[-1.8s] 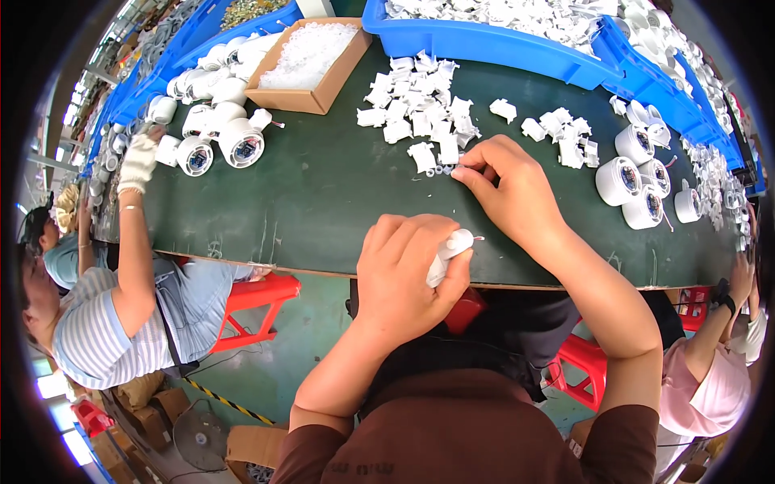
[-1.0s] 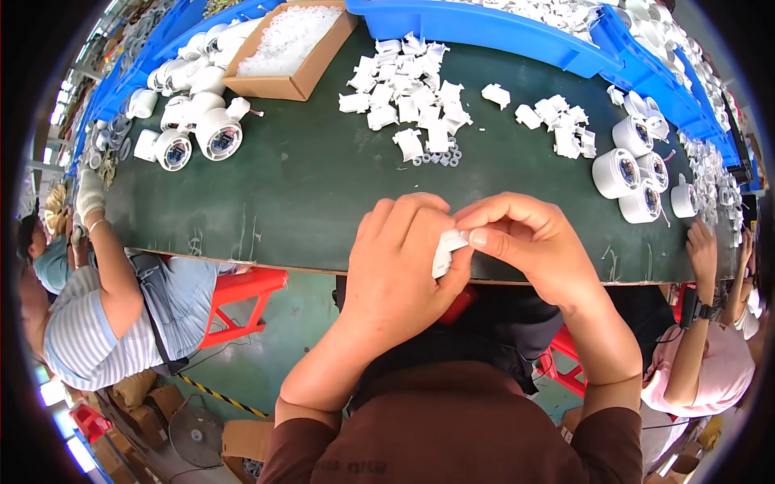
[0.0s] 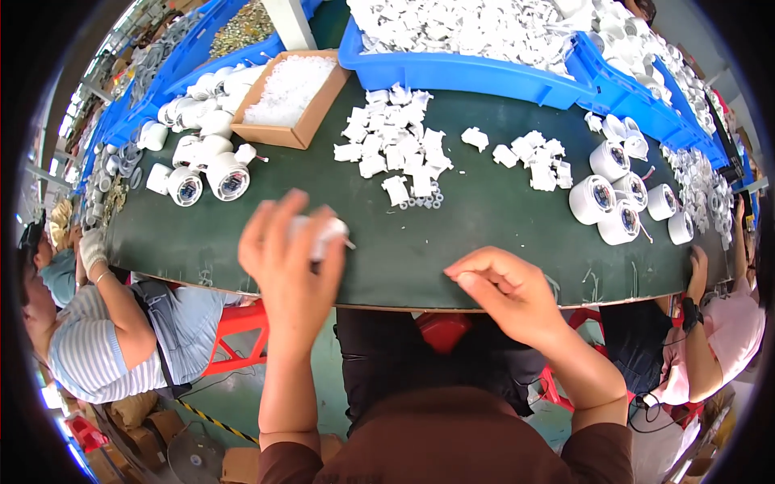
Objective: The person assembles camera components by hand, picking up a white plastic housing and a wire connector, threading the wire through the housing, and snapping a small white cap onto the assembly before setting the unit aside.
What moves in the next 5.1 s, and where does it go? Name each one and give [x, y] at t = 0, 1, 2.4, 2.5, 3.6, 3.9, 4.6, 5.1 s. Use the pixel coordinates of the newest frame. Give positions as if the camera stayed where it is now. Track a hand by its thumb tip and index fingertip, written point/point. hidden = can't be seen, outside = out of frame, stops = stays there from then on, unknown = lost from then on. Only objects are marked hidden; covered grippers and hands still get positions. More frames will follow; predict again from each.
white camera housing with wire: [317, 236] [234, 201] stops
pile of white plastic caps: [394, 139] [374, 136] hidden hidden [542, 169] stops
handful of clear plastic rings: hidden hidden hidden hidden hidden [268, 103] [326, 89] [405, 157]
left hand: [333, 245]/[320, 216] [392, 161]/[353, 111] [321, 116]/[261, 101] [324, 115]/[262, 100] [331, 128]/[271, 112] [333, 118]/[270, 106] [385, 128]/[294, 73] [427, 192]/[382, 101]
right hand: [466, 279]/[455, 276] [372, 143]/[361, 111] [323, 103]/[312, 88] [315, 103]/[304, 86] [287, 130]/[286, 120] [288, 115]/[288, 110] [330, 106]/[328, 95] [410, 167]/[409, 156]

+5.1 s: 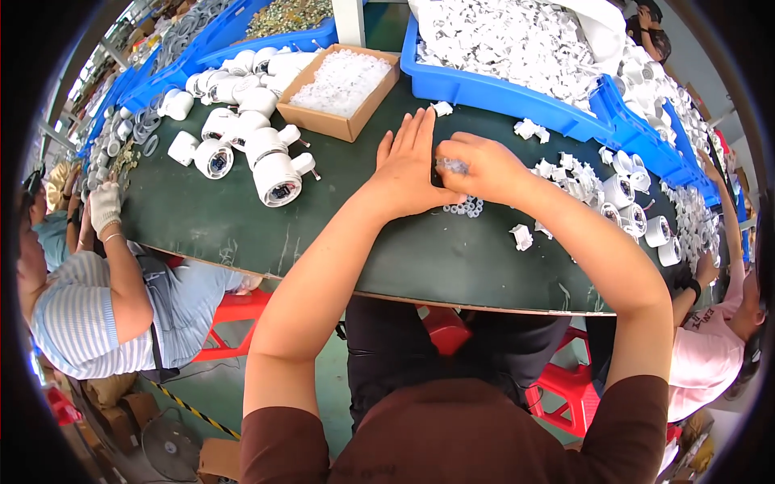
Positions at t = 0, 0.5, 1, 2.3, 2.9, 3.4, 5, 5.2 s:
white camera housing with wire: [632, 220] [632, 220] [632, 220] [576, 298] [516, 279] [524, 278] [513, 297] [496, 272]
small white plastic cap: [521, 237] [521, 237] [521, 237] [521, 237] [521, 237] [521, 237] [488, 274] [500, 279]
handful of clear plastic rings: [452, 166] [459, 182] [482, 185] stops
left hand: [457, 201]/[427, 110] [451, 195]/[447, 134] [470, 192]/[481, 164] [497, 306]/[507, 263] [459, 298]/[476, 245] [479, 280]/[480, 263] [471, 275]/[475, 281] [457, 260]/[458, 252]
right hand: [446, 175]/[445, 165] [466, 191]/[452, 172] [553, 206]/[545, 198] [526, 326]/[553, 289] [502, 289]/[506, 244] [499, 288]/[503, 276] [488, 288]/[487, 256] [494, 293]/[495, 261]

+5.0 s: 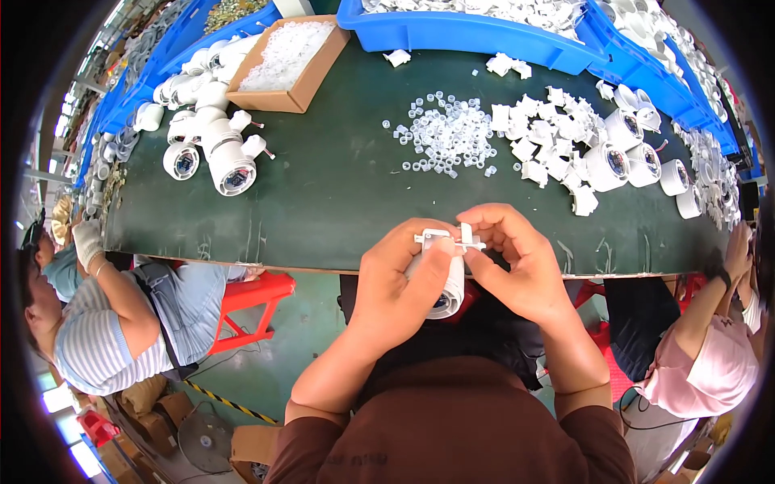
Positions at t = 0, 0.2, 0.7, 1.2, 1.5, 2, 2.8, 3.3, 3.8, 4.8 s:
white camera housing with wire: [441, 283] [414, 249] [427, 241] [420, 255] [423, 258] [439, 251] [436, 255] [428, 251] [299, 186] [206, 139]
small white plastic cap: [467, 237] [477, 244] [448, 234] [431, 239] [443, 242] [453, 239] [446, 245] [445, 233] [332, 168] hidden
left hand: [440, 241]/[450, 247] [421, 225]/[425, 215] [436, 245]/[439, 209] [441, 251]/[436, 216] [441, 254]/[440, 224] [447, 252]/[451, 228] [446, 252]/[444, 227] [443, 242]/[441, 227] [336, 177]/[311, 143] [358, 215]/[341, 159]
right hand: [472, 253]/[465, 216] [473, 260]/[470, 222] [447, 258]/[451, 220] [448, 258]/[447, 224] [465, 244]/[460, 235] [525, 175]/[523, 167] [462, 242]/[458, 230] [461, 227]/[453, 219] [471, 236]/[460, 232] [598, 186]/[625, 163]

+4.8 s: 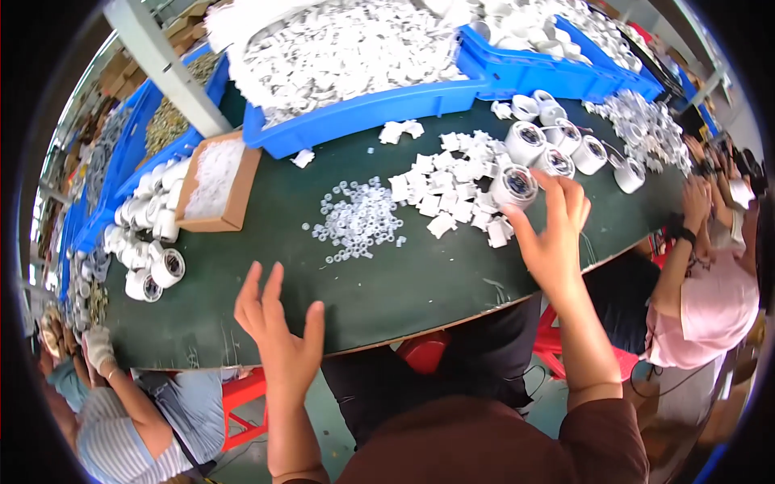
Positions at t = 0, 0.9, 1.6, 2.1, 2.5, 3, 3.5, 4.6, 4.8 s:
white camera housing with wire: [513, 188] [394, 312] [382, 321] [392, 321] [381, 329] [390, 337] [410, 356] [372, 325] [380, 317]
small white plastic cap: [499, 231] [499, 231] [499, 231] [499, 231] [502, 236] [506, 225] [413, 312] [388, 318] [382, 310]
left hand: [309, 307]/[280, 266] [409, 325]/[382, 280] [386, 313]/[385, 301] [397, 312]/[394, 300] [382, 316]/[379, 307] [389, 323]/[392, 315] [397, 330]/[415, 323] [367, 314]/[363, 296] [370, 319]/[366, 289]
right hand: [516, 212]/[535, 180] [425, 342]/[424, 296] [407, 321]/[400, 312] [413, 310]/[409, 303] [491, 251]/[497, 230] [506, 234]/[504, 211] [426, 325]/[405, 292] [400, 332]/[381, 298] [390, 329]/[376, 295]

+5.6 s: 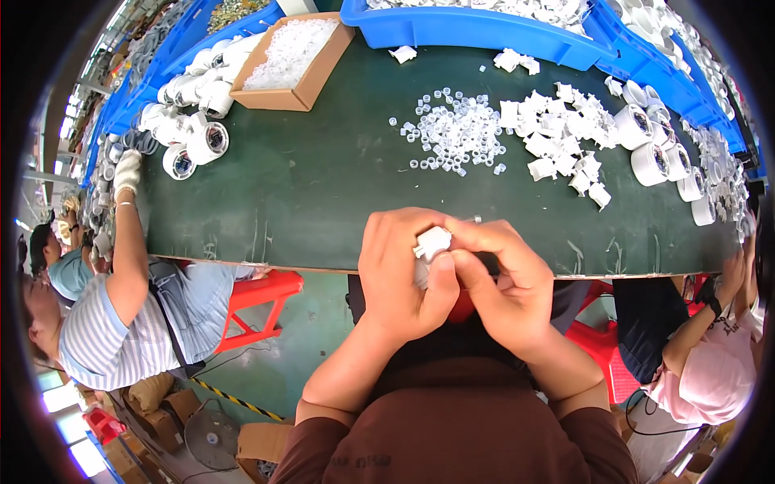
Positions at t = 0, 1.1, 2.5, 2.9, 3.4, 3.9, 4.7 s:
white camera housing with wire: [427, 263] [450, 253] [443, 258] [269, 192] [216, 149] stops
white camera housing with wire: [649, 163] [649, 163] [649, 163] [649, 163] [641, 177] [545, 235] [497, 241]
small white plastic cap: [434, 242] [463, 235] [456, 237] hidden hidden hidden hidden
left hand: [449, 252]/[445, 224] [454, 252]/[457, 226] [448, 250]/[448, 237] [310, 206]/[269, 169] unknown
right hand: [457, 259]/[458, 229] [517, 178]/[522, 170] [465, 235]/[455, 227] [611, 169]/[639, 151] [618, 182]/[655, 162] [497, 271]/[537, 196] [465, 272]/[478, 200]

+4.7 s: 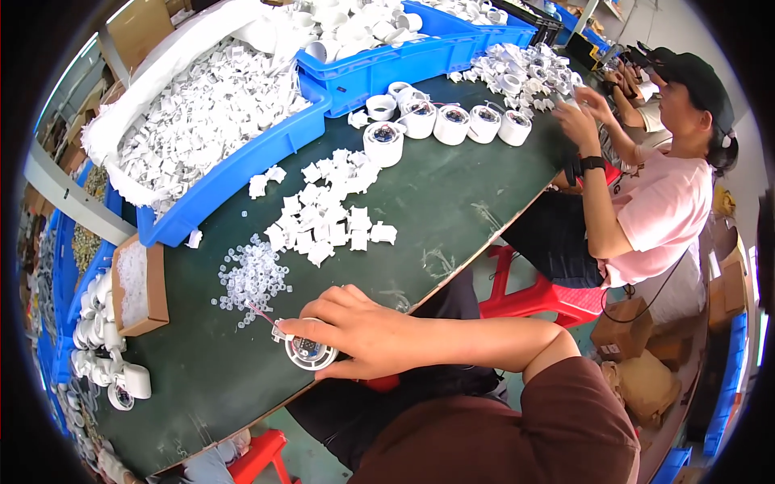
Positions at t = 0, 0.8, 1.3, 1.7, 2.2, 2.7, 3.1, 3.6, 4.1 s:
white camera housing with wire: [310, 345] [304, 344] [285, 366] [280, 364] [291, 364] [293, 381] [299, 384] [290, 389] [266, 376]
small white plastic cap: [383, 234] [383, 234] [383, 234] [383, 234] [383, 234] [375, 249] [302, 334] [303, 344] [283, 360]
left hand: outside/[177, 476] [282, 392]/[241, 359] [315, 358]/[281, 339] [293, 349]/[291, 339] [299, 352]/[293, 342] [287, 362]/[295, 353] [306, 365]/[308, 356] [303, 368]/[306, 359] [282, 366]/[268, 344]
right hand: [325, 370]/[282, 325] [327, 366]/[291, 313] [310, 360]/[284, 331] [308, 347]/[296, 341] [331, 343]/[313, 326] [384, 258]/[378, 234] [323, 339]/[295, 322] [322, 349]/[297, 333] [304, 369]/[277, 347]

